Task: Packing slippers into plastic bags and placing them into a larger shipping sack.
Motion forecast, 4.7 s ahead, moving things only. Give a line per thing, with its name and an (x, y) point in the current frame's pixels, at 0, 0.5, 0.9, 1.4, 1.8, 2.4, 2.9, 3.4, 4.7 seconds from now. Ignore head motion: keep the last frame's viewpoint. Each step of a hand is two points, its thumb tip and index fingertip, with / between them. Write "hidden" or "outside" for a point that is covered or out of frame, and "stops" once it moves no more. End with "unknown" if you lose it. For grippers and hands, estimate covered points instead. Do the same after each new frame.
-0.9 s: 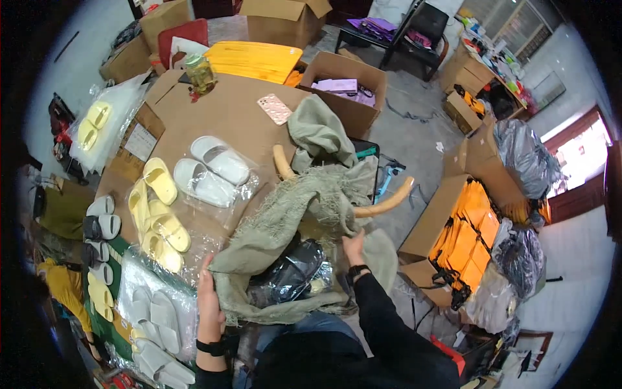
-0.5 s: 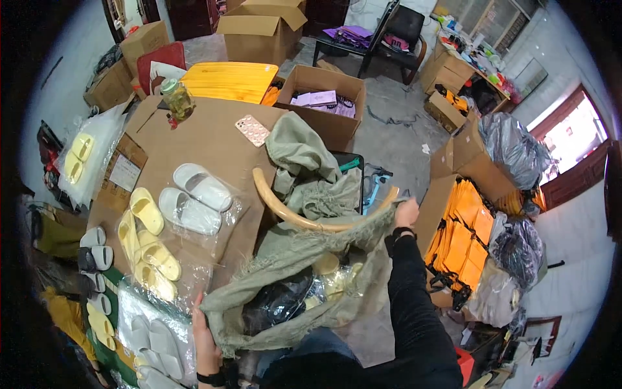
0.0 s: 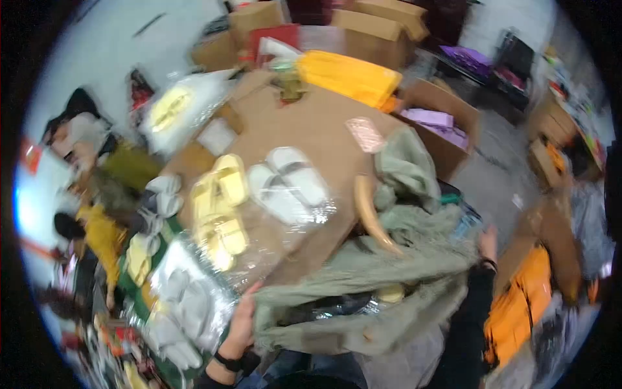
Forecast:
gray-green woven sack: (364, 290) (370, 295) (377, 303) (371, 308) (369, 316) (321, 327) (312, 330) (307, 332) (311, 340)
bagged pair of white slippers: (289, 187) (289, 187) (289, 187) (289, 187) (289, 187) (285, 190) (270, 184) (267, 183) (271, 210)
left hand: (249, 295)/(261, 286) (263, 292)/(275, 281) (290, 302)/(291, 296) (262, 292)/(284, 293) (264, 311)/(293, 314) (270, 333)/(287, 337) (270, 331)/(287, 336) (266, 332)/(287, 335) (262, 335)/(279, 338)
right hand: (482, 230)/(490, 224) (505, 253)/(515, 256) (338, 338)/(344, 322) (383, 377)/(391, 370) (378, 382)/(386, 364) (296, 234)/(306, 216) (257, 200)/(237, 182) (246, 210)/(242, 202) (244, 185)/(248, 187)

